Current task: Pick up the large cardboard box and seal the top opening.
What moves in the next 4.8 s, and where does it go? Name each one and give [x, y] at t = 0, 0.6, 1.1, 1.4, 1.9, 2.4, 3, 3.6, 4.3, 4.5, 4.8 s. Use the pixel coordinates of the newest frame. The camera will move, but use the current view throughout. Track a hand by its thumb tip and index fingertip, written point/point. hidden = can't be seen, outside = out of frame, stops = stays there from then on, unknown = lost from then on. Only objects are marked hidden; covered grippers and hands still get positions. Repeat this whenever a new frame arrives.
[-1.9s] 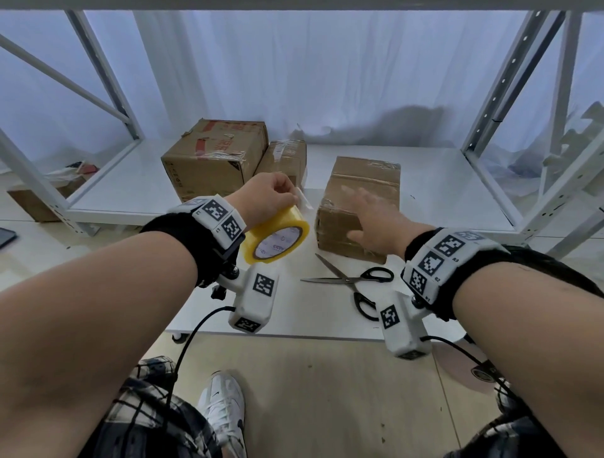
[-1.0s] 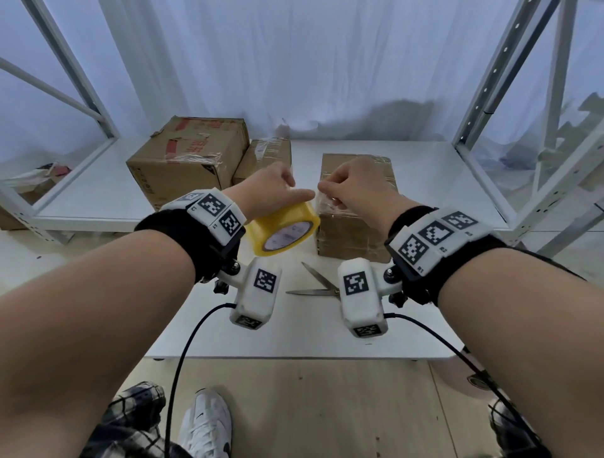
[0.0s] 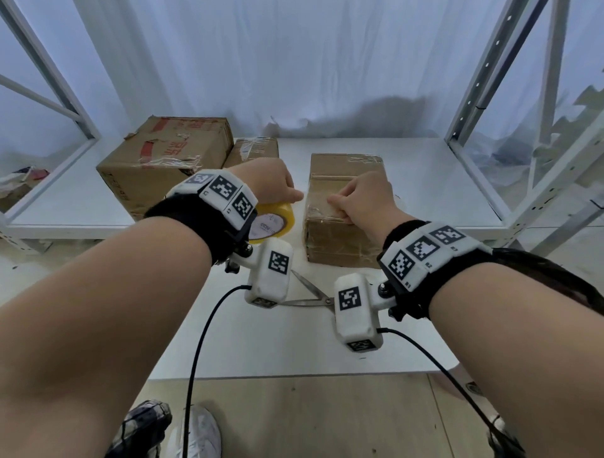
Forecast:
yellow tape roll: [270, 221] [276, 228] [297, 238] [296, 242] [280, 249] [281, 249] [281, 246] [282, 247] stops
medium plain taped cardboard box: [345, 208] [346, 209] [355, 196] [355, 198] [356, 200] [355, 212] stops
black-handled scissors: [326, 301] [326, 301] [326, 301] [326, 301] [326, 301] [330, 302] [356, 288] [365, 282] [343, 254] [347, 253] [348, 252]
left hand: [304, 191]/[290, 196] [309, 208]/[291, 205] [325, 205]/[309, 207] [320, 208]/[307, 210] [308, 212]/[302, 213] [308, 212]/[300, 213] [309, 208]/[300, 209] [303, 213]/[297, 212] [306, 218]/[299, 216] stops
right hand: [324, 197]/[333, 207] [332, 201]/[346, 184] [343, 221]/[335, 190] [340, 220]/[325, 196] [341, 225]/[329, 194] [345, 322]/[351, 290] [371, 298]/[361, 283] [348, 290]/[363, 304] [320, 253]/[334, 266] [326, 261]/[342, 266] [327, 252]/[339, 264]

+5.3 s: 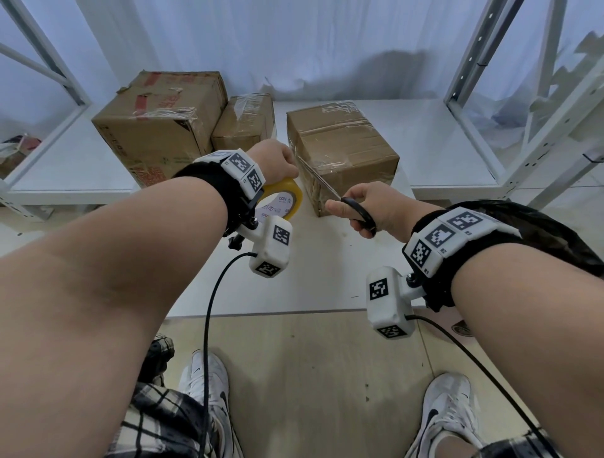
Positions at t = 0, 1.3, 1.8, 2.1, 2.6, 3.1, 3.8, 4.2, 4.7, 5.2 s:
yellow tape roll: [278, 200] [249, 200] [248, 201] [256, 200] [242, 213] stops
medium plain taped cardboard box: [342, 154] [330, 155] [328, 150] [329, 151] [338, 151] [339, 149] [327, 133] [346, 156] [354, 146] [327, 151]
black-handled scissors: [339, 197] [327, 244] stops
left hand: [298, 169]/[294, 169] [270, 163]/[267, 164] [270, 169]/[266, 172] [273, 176]/[263, 171] [275, 220]/[276, 205] [330, 151]/[299, 133] [317, 74]/[284, 67] [306, 88]/[310, 100] [328, 124]/[312, 108] [301, 136]/[298, 146]
right hand: [322, 202]/[337, 211] [333, 178]/[331, 182] [308, 169]/[316, 146] [302, 173]/[313, 139] [353, 159]/[363, 142] [395, 142]/[383, 141] [370, 135]/[375, 94] [388, 97]/[382, 84] [394, 113]/[408, 111] [383, 140]/[368, 155]

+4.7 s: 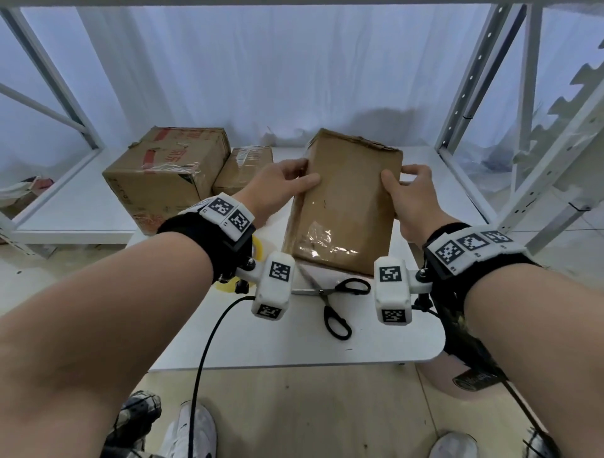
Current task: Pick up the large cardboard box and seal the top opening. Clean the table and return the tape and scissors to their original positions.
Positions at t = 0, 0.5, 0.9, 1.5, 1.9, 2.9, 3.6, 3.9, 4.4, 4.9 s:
medium plain taped cardboard box: [344, 202] [320, 206] [328, 160] [327, 182] [320, 188] [334, 202] [311, 191] [300, 187] stops
black-handled scissors: [323, 293] [323, 293] [323, 293] [323, 293] [323, 293] [323, 293] [323, 293] [323, 293] [325, 305] [333, 313]
left hand: [320, 181]/[306, 165] [295, 190]/[293, 198] [288, 138]/[281, 143] [294, 146]/[301, 136] [316, 141]/[297, 129] [305, 183]/[294, 182] [250, 199]/[254, 197] [255, 208]/[259, 206] [284, 244]/[284, 241] [333, 322]/[329, 302]
right hand: [382, 171]/[395, 168] [373, 195]/[359, 208] [364, 157]/[374, 136] [397, 145]/[383, 169] [383, 146]/[373, 162] [340, 191]/[353, 183] [308, 204]/[292, 180] [301, 204]/[297, 184] [324, 329]/[334, 273] [381, 296]/[359, 283]

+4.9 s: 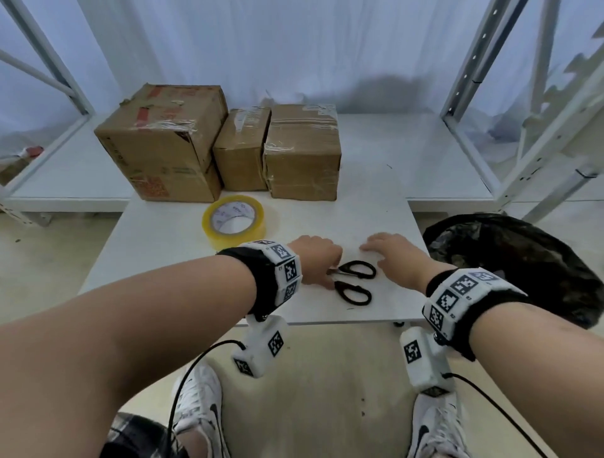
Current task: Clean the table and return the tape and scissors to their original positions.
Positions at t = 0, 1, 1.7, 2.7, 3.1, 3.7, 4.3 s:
black-handled scissors: [335, 274] [366, 250] stops
small clear tape scrap: hidden [331, 189] [423, 193] [477, 246] [504, 257] hidden hidden
left hand: [335, 284]/[331, 265] [323, 184]/[326, 179] [415, 203]/[426, 196] [470, 248]/[472, 254] [473, 245]/[478, 246] [472, 239]/[471, 244] [380, 214]/[378, 212]
right hand: [383, 259]/[360, 247] [330, 184]/[331, 174] [422, 193]/[427, 189] [484, 245]/[484, 242] [510, 254]/[503, 253] [524, 276]/[532, 283] [447, 234]/[447, 228]

